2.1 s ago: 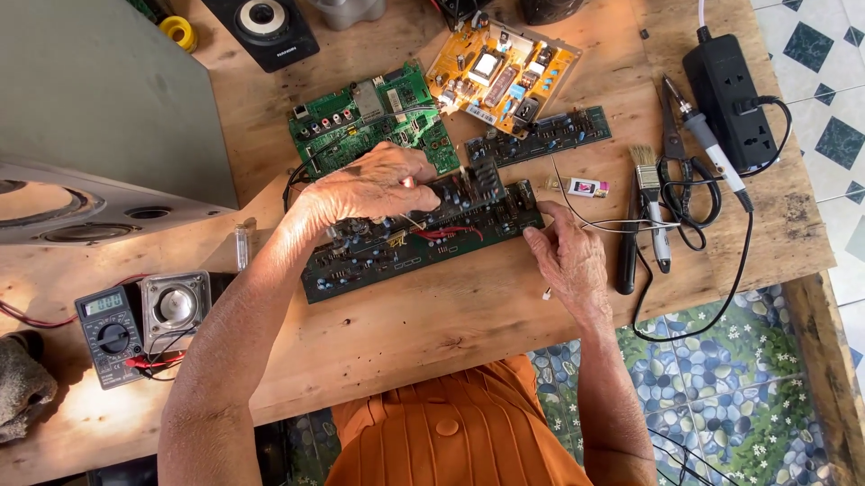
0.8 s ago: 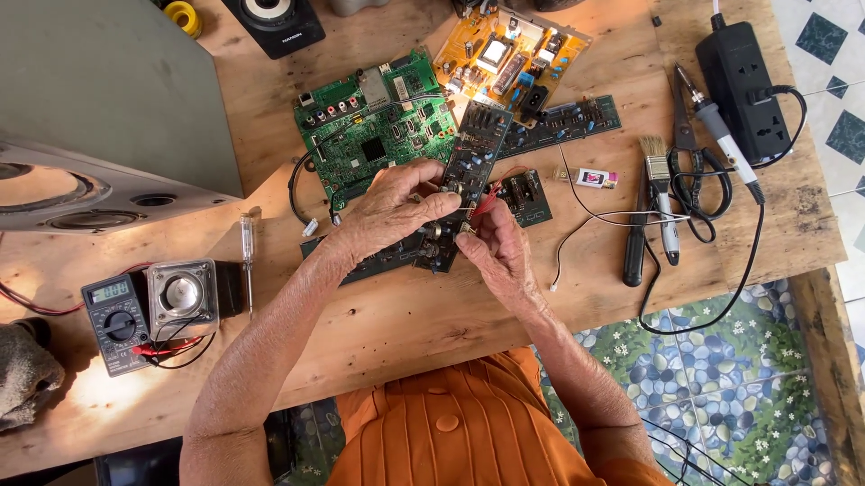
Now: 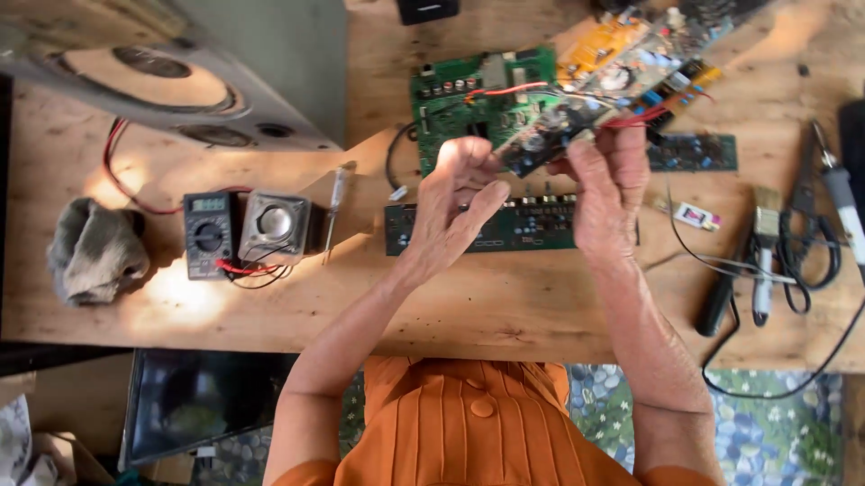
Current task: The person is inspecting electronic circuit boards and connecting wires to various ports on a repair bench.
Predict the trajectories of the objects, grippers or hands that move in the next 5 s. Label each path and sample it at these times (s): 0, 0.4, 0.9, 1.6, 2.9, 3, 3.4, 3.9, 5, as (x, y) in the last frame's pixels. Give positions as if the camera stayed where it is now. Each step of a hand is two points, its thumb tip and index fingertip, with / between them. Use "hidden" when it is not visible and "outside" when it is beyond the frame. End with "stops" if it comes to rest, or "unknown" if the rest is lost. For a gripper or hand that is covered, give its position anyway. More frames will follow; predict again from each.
narrow dark circuit board with attached wires: (615, 89) (550, 108) (517, 134) (509, 155) (492, 181) (491, 178) (490, 176) (491, 182) (494, 198)
left hand: (504, 186)/(490, 155) (477, 167)/(505, 145) (473, 183)/(491, 150) (463, 198)/(487, 168) (464, 196)/(482, 180) (466, 193)/(484, 172) (468, 198)/(463, 140) (473, 196)/(478, 139) (471, 210)/(490, 166)
right hand: (577, 141)/(601, 103) (535, 169)/(543, 124) (517, 181)/(529, 151) (531, 184)/(521, 168) (519, 179)/(517, 184) (520, 179)/(518, 183) (515, 181)/(515, 182) (513, 182)/(511, 179) (539, 165)/(544, 145)

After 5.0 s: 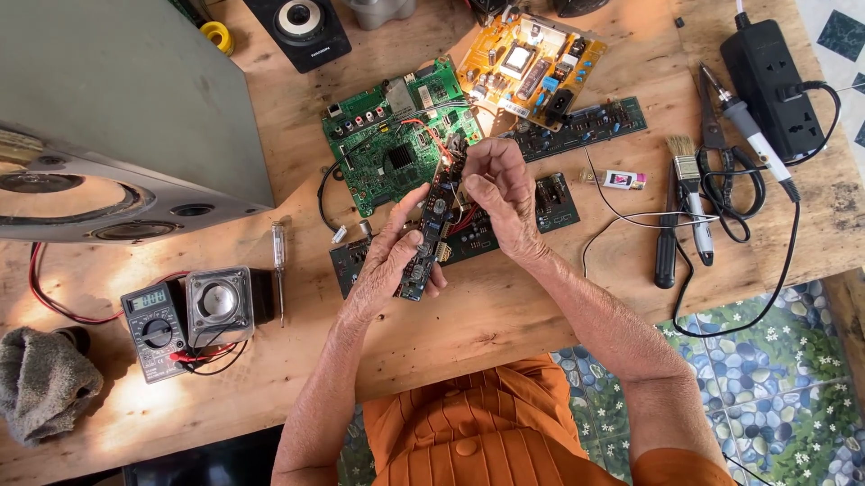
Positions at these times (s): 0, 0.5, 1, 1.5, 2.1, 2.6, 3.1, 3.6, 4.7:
narrow dark circuit board with attached wires: (437, 216) (451, 253) (456, 279) (443, 242) (396, 204) (380, 194) (384, 193) (397, 195) (403, 195)
left hand: (416, 234)/(425, 186) (439, 257)/(456, 216) (454, 271)/(473, 234) (427, 252)/(447, 212) (366, 220)/(382, 172) (352, 224)/(368, 179) (366, 234)/(373, 190) (384, 236)/(388, 192) (387, 232)/(394, 194)
right hand: (468, 175)/(471, 154) (470, 162)/(465, 137) (527, 131)/(524, 110) (554, 115)/(548, 88) (555, 113)/(554, 103) (543, 122)/(533, 115) (531, 136)/(514, 112) (430, 226)/(423, 191) (423, 219)/(425, 223)

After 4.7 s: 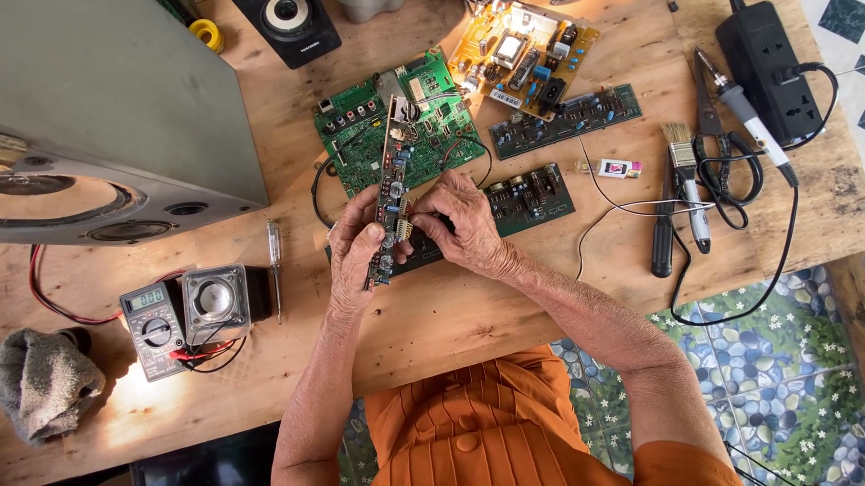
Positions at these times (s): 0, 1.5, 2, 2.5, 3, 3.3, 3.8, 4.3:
narrow dark circuit board with attached wires: (393, 189) (331, 176) (321, 173) (312, 165) (299, 163) (290, 163) (288, 163) (300, 163)
left hand: (378, 226)/(384, 188) (316, 216)/(327, 176) (311, 210)/(319, 172) (296, 201)/(317, 175) (285, 201)/(303, 175) (278, 199)/(292, 175) (283, 200)/(299, 176) (288, 200)/(314, 181)
right hand: (413, 212)/(416, 216) (445, 167)/(443, 165) (454, 163)/(442, 167) (433, 195)/(421, 197) (415, 218)/(404, 221) (470, 156)/(452, 135) (479, 134)/(480, 130) (474, 153)/(487, 136)

